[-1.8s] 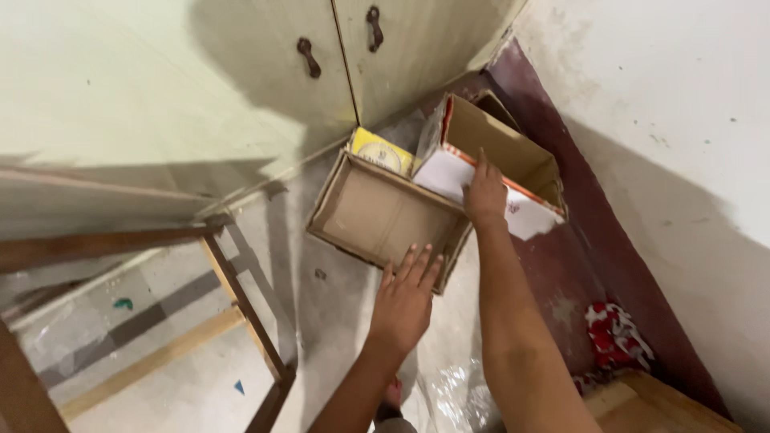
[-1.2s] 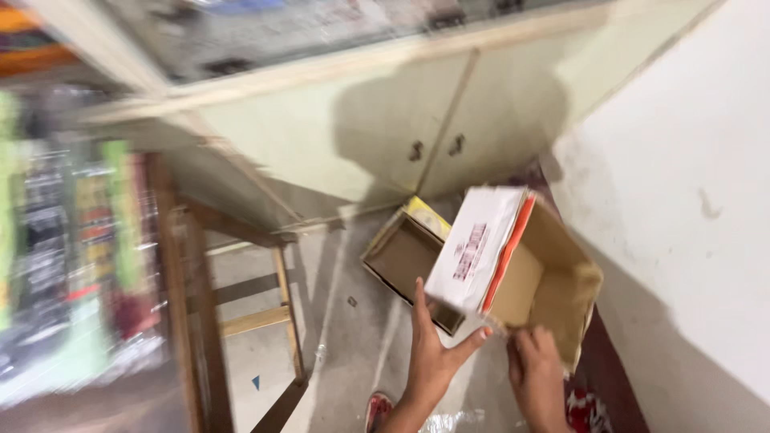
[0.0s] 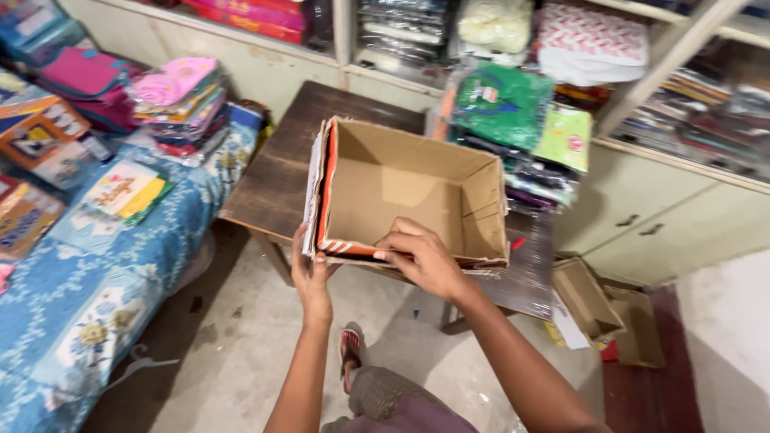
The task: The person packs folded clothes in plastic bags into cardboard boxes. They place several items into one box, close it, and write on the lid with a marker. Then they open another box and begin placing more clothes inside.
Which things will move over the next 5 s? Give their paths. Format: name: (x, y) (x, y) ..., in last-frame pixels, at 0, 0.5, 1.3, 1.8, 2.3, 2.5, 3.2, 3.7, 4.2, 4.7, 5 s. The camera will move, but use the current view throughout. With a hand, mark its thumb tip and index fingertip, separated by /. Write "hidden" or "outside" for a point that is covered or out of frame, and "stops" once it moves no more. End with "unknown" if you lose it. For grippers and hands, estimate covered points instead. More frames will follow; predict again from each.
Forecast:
white Baby Doll box lid: (403, 202) (349, 176) (328, 109) stops
orange cardboard box: (411, 196) (346, 136) (388, 215) (385, 212) (402, 224) (412, 221) (414, 187) stops
bagged bright green shirt: (499, 106) (499, 106) (499, 106) (499, 106) (499, 106) (502, 108) (480, 119) (467, 168) (470, 129) (434, 199) (412, 243)
left hand: (320, 254)/(302, 226) (258, 189)/(260, 186) (291, 130)/(290, 155) (341, 172)/(315, 154) (354, 217)/(351, 207) (365, 217)/(355, 211) (381, 167)/(376, 168) (433, 147)/(434, 155) (441, 129)/(440, 89) (383, 239)/(378, 238) (372, 277)/(358, 280)
right hand: (379, 256)/(381, 249) (341, 175)/(340, 171) (358, 245)/(357, 239) (391, 213)/(396, 206) (539, 155)/(554, 162) (523, 148)/(547, 154) (485, 163)/(491, 159) (482, 215)/(487, 201) (497, 177)/(566, 147) (437, 181)/(436, 180) (369, 236)/(368, 229)

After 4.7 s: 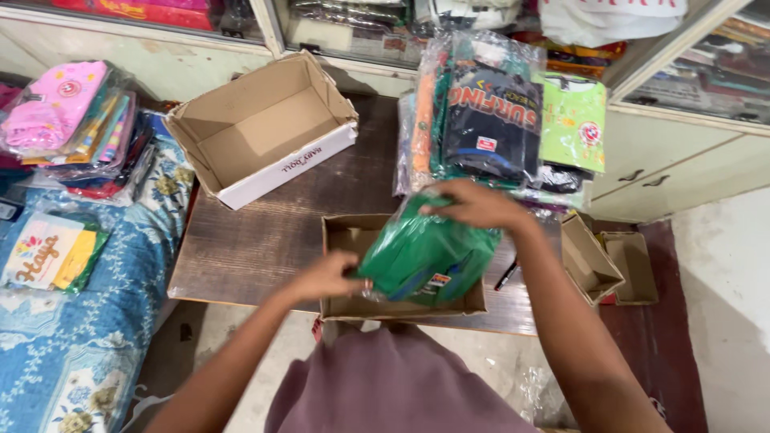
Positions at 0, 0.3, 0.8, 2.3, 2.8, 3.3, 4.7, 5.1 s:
bagged bright green shirt: (427, 253) (404, 271) (401, 266) (348, 248) stops
bagged dark Surfing shirt: (493, 118) (493, 118) (493, 118) (399, 264) (401, 262) stops
bagged teal patterned shirt: hidden hidden hidden (479, 119) (479, 119) (479, 135) (339, 104) (339, 104)
bagged red garment: hidden hidden hidden hidden hidden (459, 68) (467, 125) (475, 143)
left hand: (370, 287)/(365, 280) (365, 318)/(350, 319) (380, 298)/(376, 256) (347, 263)/(338, 233) (381, 287)/(383, 252) (402, 210)/(398, 205) (378, 180)/(383, 184) (361, 191)/(372, 196)
right hand: (426, 215)/(423, 206) (353, 261)/(350, 248) (425, 280)/(412, 247) (403, 246)/(396, 225) (426, 239)/(426, 225) (502, 186)/(504, 177) (473, 174)/(475, 169) (494, 181)/(495, 172)

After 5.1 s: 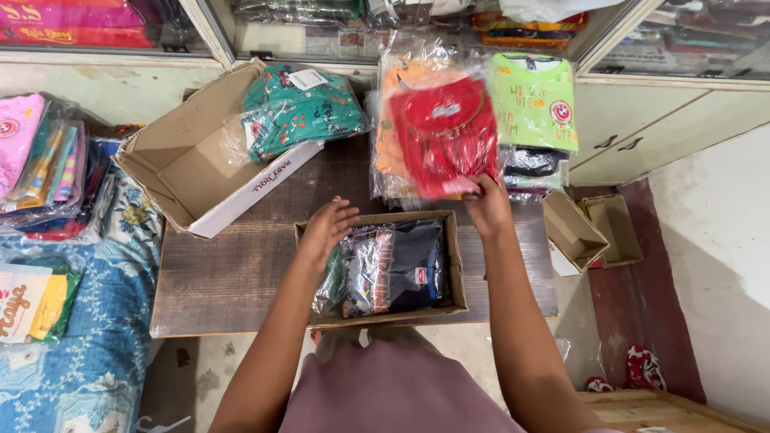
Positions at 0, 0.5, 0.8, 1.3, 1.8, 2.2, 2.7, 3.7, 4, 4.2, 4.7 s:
bagged red garment: (445, 135) (409, 258) (387, 264) (382, 269) (390, 271) (390, 271) (390, 271) hidden hidden hidden hidden
bagged peach printed shirt: (403, 102) (403, 102) (403, 102) (403, 102) (403, 102) (422, 116) (511, 75) (530, 107) stops
bagged cream and yellow garment: (426, 188) (426, 188) (426, 188) (426, 188) (426, 188) (426, 188) (424, 131) (368, 268) (379, 266) stops
left hand: (336, 199)/(348, 200) (361, 243)/(346, 221) (340, 242)/(320, 232) (355, 268)/(337, 241) (362, 230)/(350, 221) (391, 153)/(381, 142) (391, 155)/(377, 150) (314, 267)/(335, 242) (339, 247)/(335, 211) (349, 266)/(338, 236) (367, 282)/(354, 246)
right hand: (470, 171)/(469, 161) (447, 228)/(443, 233) (424, 245)/(447, 219) (389, 292)/(394, 239) (432, 203)/(440, 185) (434, 161)/(445, 144) (531, 114)/(546, 82) (436, 234)/(443, 193) (435, 238)/(454, 221) (425, 263)/(441, 227) (396, 286)/(401, 246)

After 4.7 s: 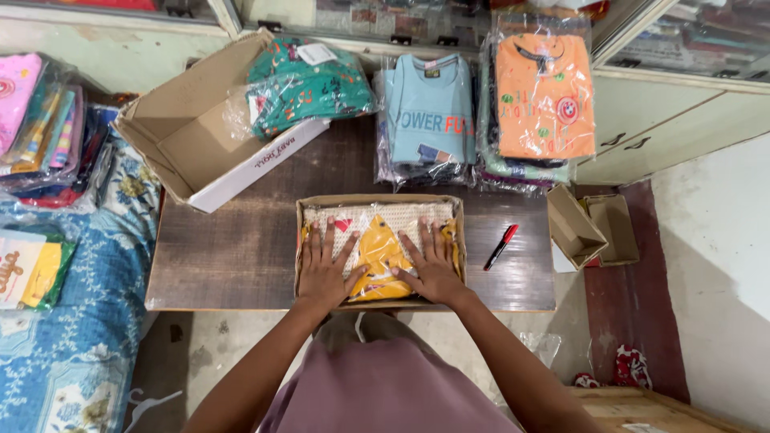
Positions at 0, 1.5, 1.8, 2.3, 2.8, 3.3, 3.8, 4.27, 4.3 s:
bagged peach printed shirt: (544, 95) (544, 95) (546, 94) (454, 99) (419, 110) (379, 107) stops
bagged light blue shirt: (430, 111) (445, 46) (445, 65) (445, 65) hidden hidden hidden hidden hidden
bagged lime green printed shirt: hidden hidden hidden (524, 80) (444, 81) stops
bagged black garment with patch: (531, 150) (531, 150) (531, 150) (531, 150) (533, 106) (484, 100) (490, 104) stops
bagged purple 89 shirt: hidden hidden hidden hidden hidden (531, 123) (555, 113) (457, 178) (444, 196)
left hand: (365, 266)/(355, 230) (437, 144)/(412, 115) (387, 151)/(368, 140) (427, 124)/(399, 100) (431, 189)/(426, 145) (447, 173)/(466, 133) (412, 159)/(407, 136) (321, 170)/(358, 163) (310, 178)/(351, 171)
right hand: (395, 272)/(402, 232) (477, 123)/(476, 90) (528, 123)/(565, 105) (464, 138)/(485, 106) (534, 146)/(561, 136) (509, 152)/(526, 138) (580, 129)/(589, 113) (550, 163)/(536, 137) (521, 172)/(508, 151)

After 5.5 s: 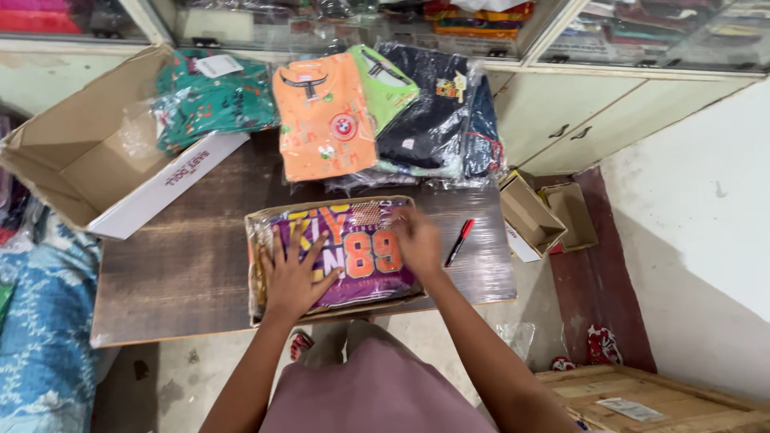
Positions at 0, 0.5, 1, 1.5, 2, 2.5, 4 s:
white Baby Doll box lid: (102, 147) (102, 147) (102, 147) (102, 147) (102, 147) (102, 147) (355, 233)
bagged navy garment with red trim: (484, 132) (489, 117) (565, 78) (326, 270) (302, 273) (291, 269) hidden
left hand: (340, 271)/(324, 234) (309, 280)/(295, 254) (287, 243)/(283, 236) (285, 253)/(272, 236) (337, 262)/(321, 225) (226, 213)/(216, 199) (249, 154)/(265, 146)
right hand: (398, 225)/(399, 217) (474, 137)/(478, 138) (581, 90)/(616, 64) (383, 230)/(386, 219) (342, 268)/(344, 227) (347, 261)/(353, 224) (504, 196)/(451, 189)

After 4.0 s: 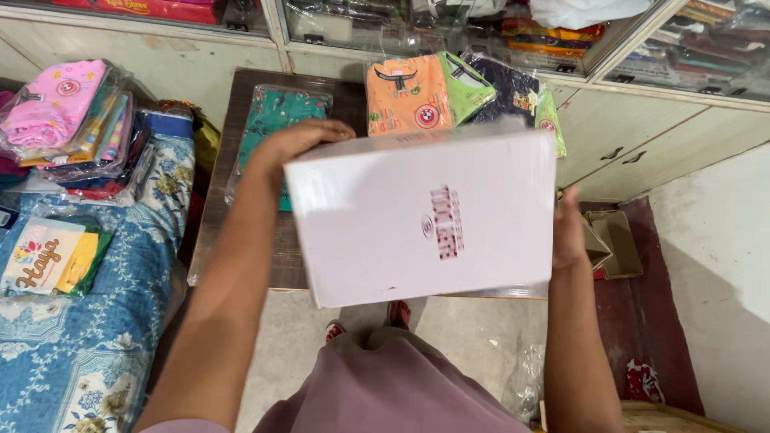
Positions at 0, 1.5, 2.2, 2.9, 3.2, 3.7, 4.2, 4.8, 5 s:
white Baby Doll box lid: (423, 216) (400, 209) (399, 240) (394, 243) (386, 243) (363, 237) (354, 226) (371, 204) (395, 222)
orange cardboard box: (410, 232) (410, 232) hidden hidden hidden hidden (386, 272) (410, 241) hidden
bagged teal patterned shirt: (283, 132) (283, 132) (283, 132) (299, 118) (303, 124) stops
left hand: (349, 131)/(357, 129) (312, 179)/(338, 176) (345, 211)/(310, 188) (301, 167)/(304, 178) (287, 215)/(270, 213) (343, 268)/(315, 271) (271, 244)/(315, 266) (309, 230)/(303, 235) (359, 282)/(326, 261)
right hand: (575, 190)/(519, 185) (470, 191)/(458, 193) (438, 212)/(465, 184) (446, 235)/(478, 218) (482, 229)/(484, 233) (454, 236)/(438, 248) (433, 203)/(425, 217) (450, 161)/(430, 172) (490, 190)/(477, 207)

